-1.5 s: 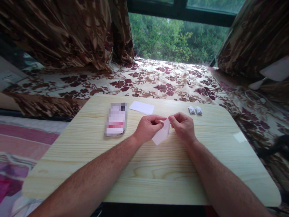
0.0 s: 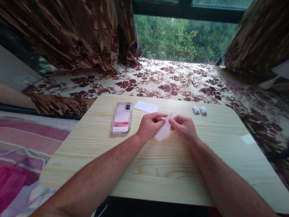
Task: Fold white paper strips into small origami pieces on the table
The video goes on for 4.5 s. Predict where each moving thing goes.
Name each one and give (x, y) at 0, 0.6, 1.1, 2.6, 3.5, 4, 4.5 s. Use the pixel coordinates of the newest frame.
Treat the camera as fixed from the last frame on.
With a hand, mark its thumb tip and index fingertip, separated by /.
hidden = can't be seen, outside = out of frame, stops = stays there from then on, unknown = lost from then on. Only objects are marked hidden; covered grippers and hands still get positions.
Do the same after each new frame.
partly folded white paper strip: (164, 130) (163, 128) (162, 127) (160, 124) (163, 127) stops
left hand: (166, 122)/(167, 116) (166, 119)/(166, 114) (164, 118)/(164, 113) (162, 116)/(161, 111) (165, 119)/(165, 114) (167, 121)/(167, 115) (166, 122)/(168, 116)

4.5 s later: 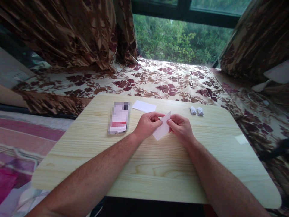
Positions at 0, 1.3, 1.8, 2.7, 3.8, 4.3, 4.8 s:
left hand: (164, 122)/(165, 117) (162, 122)/(164, 120) (165, 121)/(163, 119) (164, 118)/(160, 122) stops

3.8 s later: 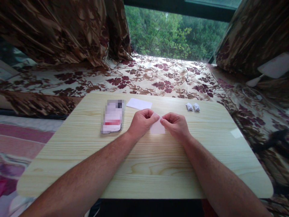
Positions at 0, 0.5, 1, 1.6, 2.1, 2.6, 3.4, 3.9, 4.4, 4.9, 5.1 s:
right hand: (160, 120)/(162, 122) (160, 120)/(162, 123) (161, 120)/(162, 123) (161, 120)/(163, 123) (162, 119)/(164, 124) (162, 120)/(163, 124) (163, 121)/(165, 125) (165, 120)/(168, 122) stops

